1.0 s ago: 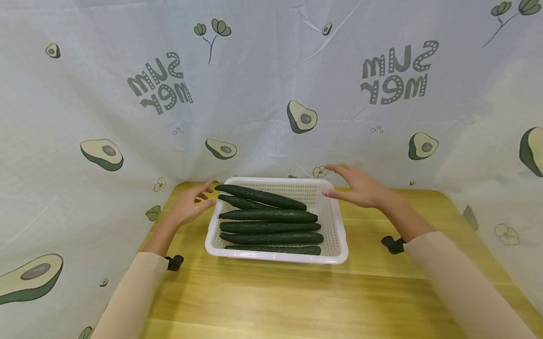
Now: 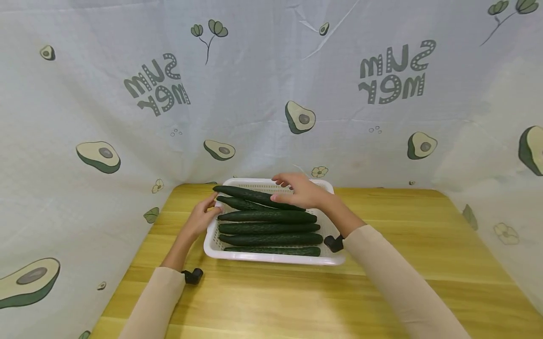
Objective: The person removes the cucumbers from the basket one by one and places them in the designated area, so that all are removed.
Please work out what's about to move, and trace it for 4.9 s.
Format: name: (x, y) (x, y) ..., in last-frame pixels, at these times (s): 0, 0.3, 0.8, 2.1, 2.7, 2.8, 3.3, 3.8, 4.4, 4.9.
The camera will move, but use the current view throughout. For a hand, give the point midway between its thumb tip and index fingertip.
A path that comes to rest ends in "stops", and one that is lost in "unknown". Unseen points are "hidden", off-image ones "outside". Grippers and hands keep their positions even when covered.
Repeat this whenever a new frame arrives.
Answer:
dark green cucumber: (260, 197) (260, 197) (258, 197) (272, 183) (307, 181) (313, 180) (339, 181) (369, 186) (387, 200) (384, 205)
right hand: (282, 189) (274, 195) (272, 198) (284, 184) (318, 181) (324, 180) (350, 181) (381, 187) (399, 201) (393, 207)

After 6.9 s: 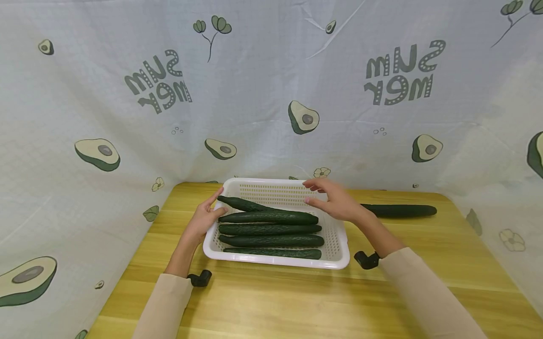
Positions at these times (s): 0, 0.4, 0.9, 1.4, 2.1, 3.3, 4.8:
dark green cucumber: (269, 217) (269, 217) (268, 217) (268, 218) (267, 215) (312, 194) (390, 211)
right hand: (315, 194) (300, 203) (291, 217) (290, 221) (293, 216) (342, 196) (419, 215)

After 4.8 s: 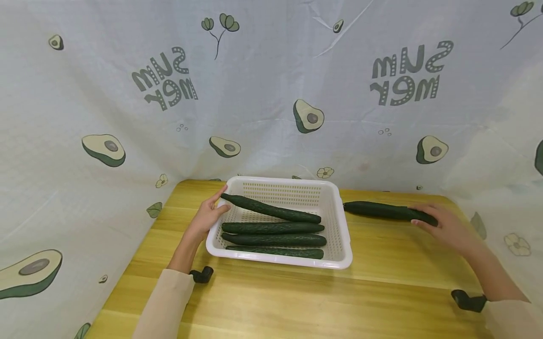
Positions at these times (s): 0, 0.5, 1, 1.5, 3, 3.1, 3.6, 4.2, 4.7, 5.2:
dark green cucumber: (394, 212) (392, 218) stops
right hand: (423, 216) (415, 222) (412, 224) (411, 226) (358, 192) (350, 190) (320, 185) (298, 184) (285, 196) (279, 209)

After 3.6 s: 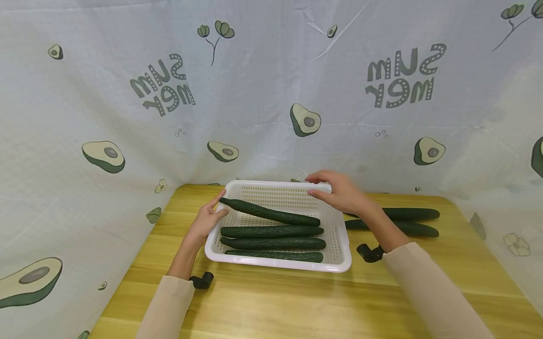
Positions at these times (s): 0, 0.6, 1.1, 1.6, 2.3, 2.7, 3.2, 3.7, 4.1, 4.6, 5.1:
long dark green cucumber: (270, 214) (270, 214) (270, 214) (270, 214) (269, 213) (269, 210) (269, 200) (275, 192) (291, 192) (317, 191) (343, 195)
right hand: (317, 188) (295, 187) (283, 199) (278, 212) (277, 215) (276, 210) (280, 200) (287, 192) (304, 191) (328, 190) (354, 194)

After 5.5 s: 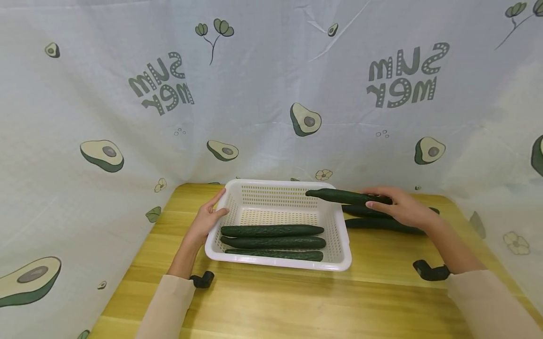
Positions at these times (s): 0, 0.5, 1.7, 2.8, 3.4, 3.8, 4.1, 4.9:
long dark green cucumber: (365, 200) (391, 213) (407, 237) stops
right hand: (376, 200) (402, 212) (410, 237) (388, 217) (356, 203) (336, 196) (317, 191) (280, 205)

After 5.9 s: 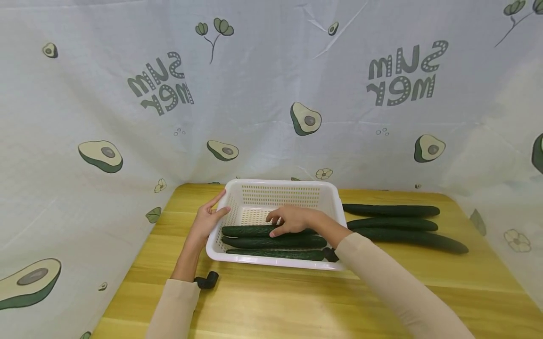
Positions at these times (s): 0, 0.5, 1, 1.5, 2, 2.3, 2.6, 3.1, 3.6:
dark green cucumber: (272, 230) (273, 232) (272, 219) (277, 207) (293, 198) (310, 197) (332, 198) (361, 206) (391, 213)
right hand: (278, 231) (279, 234) (279, 221) (283, 208) (303, 200) (320, 198) (343, 199) (373, 206) (403, 216)

